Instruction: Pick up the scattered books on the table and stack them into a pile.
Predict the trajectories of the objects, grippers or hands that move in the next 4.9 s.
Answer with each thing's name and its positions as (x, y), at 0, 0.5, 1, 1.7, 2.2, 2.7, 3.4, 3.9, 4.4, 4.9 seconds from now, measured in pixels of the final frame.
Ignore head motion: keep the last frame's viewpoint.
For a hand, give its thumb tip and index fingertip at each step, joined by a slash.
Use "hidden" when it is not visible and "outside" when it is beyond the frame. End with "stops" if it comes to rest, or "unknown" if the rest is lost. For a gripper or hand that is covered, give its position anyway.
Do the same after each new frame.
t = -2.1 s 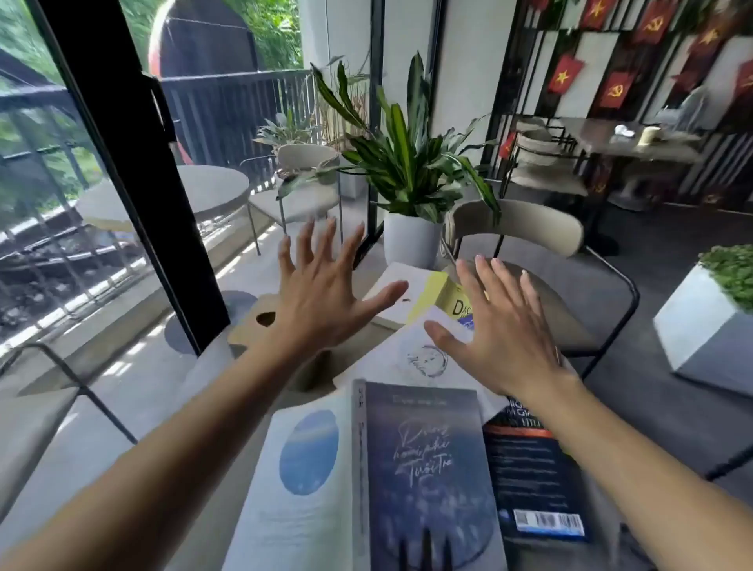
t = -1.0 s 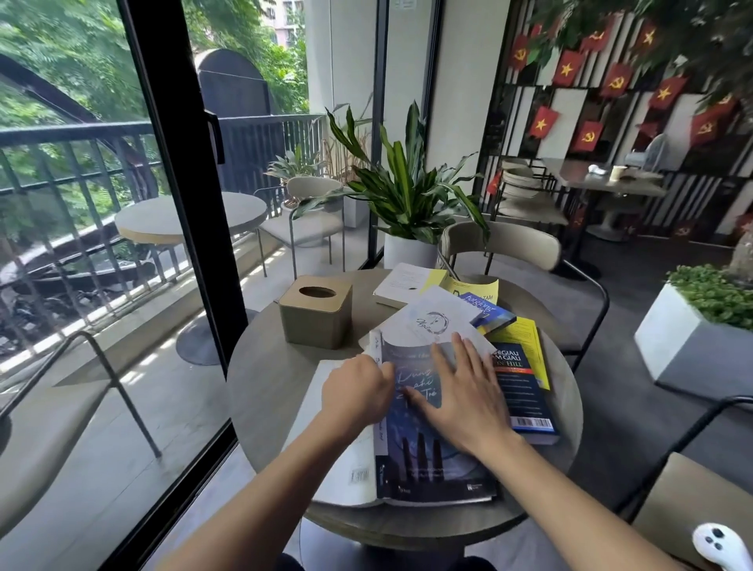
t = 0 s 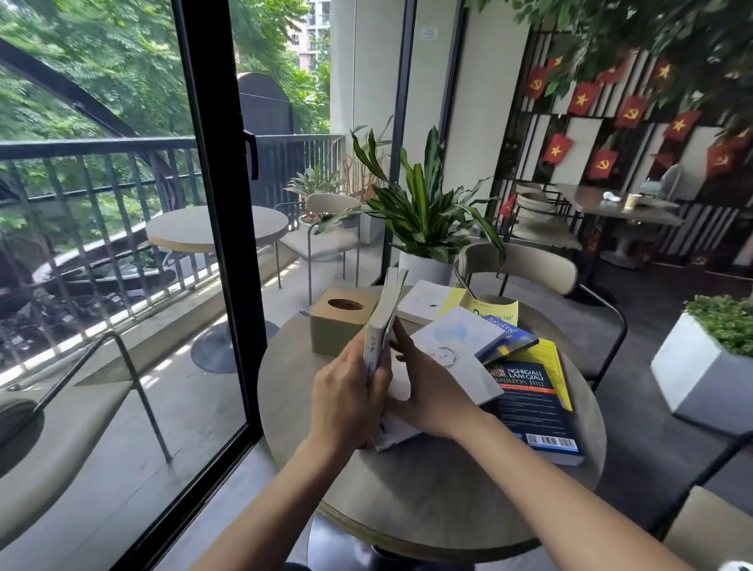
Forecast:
gray-blue paperback with white back cover: (380, 336) (370, 340) (367, 338) (374, 337) (385, 326) (383, 333) (386, 335) (389, 331) (396, 327) (389, 339)
white book with round emblem: (438, 374) (425, 385) (427, 378) (405, 343) (394, 327) (393, 334) (398, 335) (402, 332) (410, 328) (403, 345)
white book with pale blue patch: (462, 331) (462, 331) (462, 331) (462, 331) (462, 331) (462, 331) (449, 338) (450, 321) (441, 324) (426, 330)
left hand: (386, 350)/(378, 343) (375, 379)/(364, 365) (369, 377)/(360, 372) (411, 371)/(369, 326) (407, 380)/(392, 343) (395, 380)/(388, 336) (411, 380)/(390, 329) (409, 374)/(389, 330) (447, 354)/(393, 292) (452, 294)/(381, 253)
right hand: (368, 391)/(394, 308) (397, 392)/(405, 331) (435, 371)/(482, 362) (423, 288)/(416, 272) (376, 329)/(387, 275) (403, 307)/(407, 276) (451, 344)/(495, 332) (477, 292)/(485, 305) (439, 274)/(443, 282) (392, 402)/(400, 336)

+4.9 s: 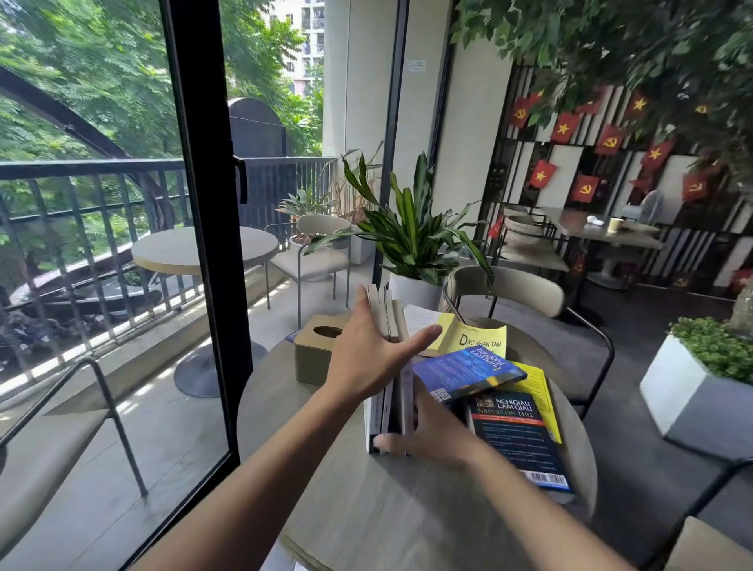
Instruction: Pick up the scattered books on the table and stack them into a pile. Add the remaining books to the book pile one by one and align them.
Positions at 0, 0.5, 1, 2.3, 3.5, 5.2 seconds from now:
gray-blue paperback with white back cover: (374, 371) (384, 352) (381, 358) (388, 354) (391, 345) (392, 340)
white book with round emblem: (388, 377) (395, 352) (393, 358) (401, 354) (403, 345) (406, 343)
white book with pale blue patch: (405, 377) (408, 355) (407, 361) (417, 357) (419, 350) (423, 329)
bright blue book: (467, 372) (467, 372) (454, 375) (432, 357) (425, 349) (430, 330)
left hand: (436, 328)/(366, 283) (419, 360)/(394, 335) (409, 397)/(375, 354) (426, 402)/(396, 359) (431, 354)/(391, 308) (426, 396)/(381, 348)
right hand: (376, 439)/(385, 368) (369, 427)/(385, 386) (469, 390)/(485, 362) (430, 328)/(436, 335) (376, 412)/(398, 378) (432, 345)/(446, 346)

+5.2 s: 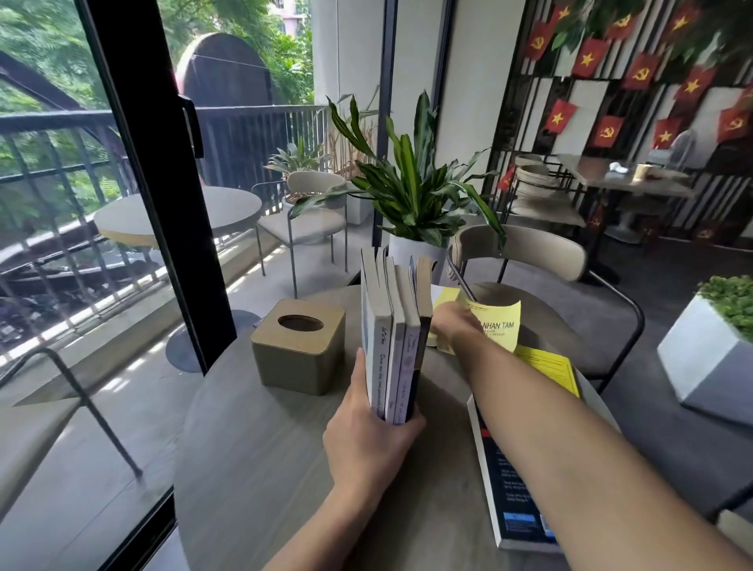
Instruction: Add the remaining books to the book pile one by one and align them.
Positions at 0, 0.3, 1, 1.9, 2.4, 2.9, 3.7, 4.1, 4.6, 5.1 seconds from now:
pale yellow and white book: (473, 320) (461, 316) (457, 329) (442, 394) (456, 389) (447, 377) (443, 387) (430, 384) (425, 394) (428, 399)
dark navy Napoleon Hill book: (512, 477) (512, 477) (512, 477) (512, 477) (512, 477) (536, 485) (517, 432) (473, 358) (444, 374) (443, 379)
left hand: (420, 410)/(362, 345) (422, 412)/(362, 342) (434, 373)/(373, 315) (453, 348)/(397, 300) (433, 423)/(375, 358) (422, 420)/(369, 361) (426, 422)/(370, 358) (434, 420)/(372, 358) (450, 375)/(377, 305) (442, 379)/(375, 312)
right hand: (432, 329)/(449, 329) (437, 317)/(438, 316) (448, 341)/(454, 330) (360, 425)/(408, 349) (454, 392)/(447, 330) (495, 397)/(499, 361) (522, 379)/(542, 403) (478, 343)/(495, 347) (391, 433)/(422, 362) (383, 440)/(419, 356)

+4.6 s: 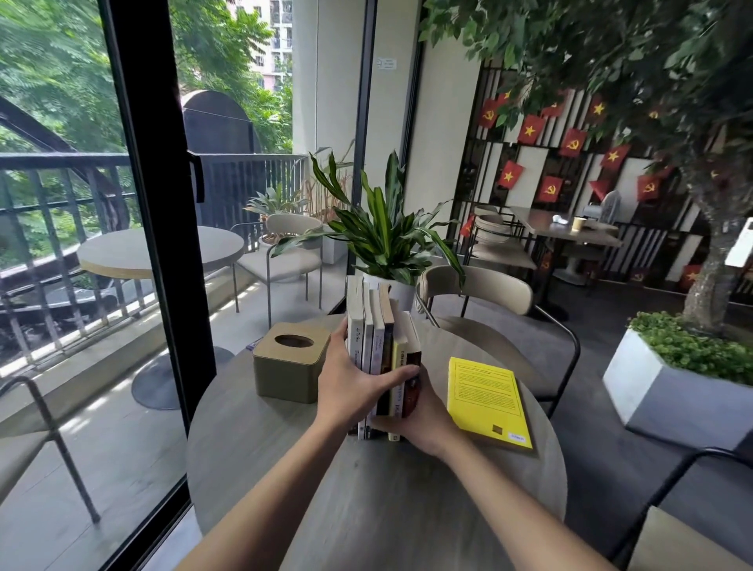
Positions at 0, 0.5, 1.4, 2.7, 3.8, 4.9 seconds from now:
bright yellow book: (487, 401) (487, 401) (485, 401) (428, 361) (422, 355) (426, 355)
tan tissue box: (289, 361) (289, 361) (289, 361) (289, 361) (289, 361) (308, 370)
left hand: (416, 368)/(361, 321) (411, 375)/(359, 327) (404, 405)/(355, 352) (403, 401)/(359, 339) (392, 401)/(361, 337) (392, 401)/(360, 338)
right hand: (372, 424)/(395, 369) (366, 427)/(393, 361) (461, 406)/(530, 405) (385, 416)/(400, 360) (391, 415)/(404, 357) (387, 408)/(397, 366)

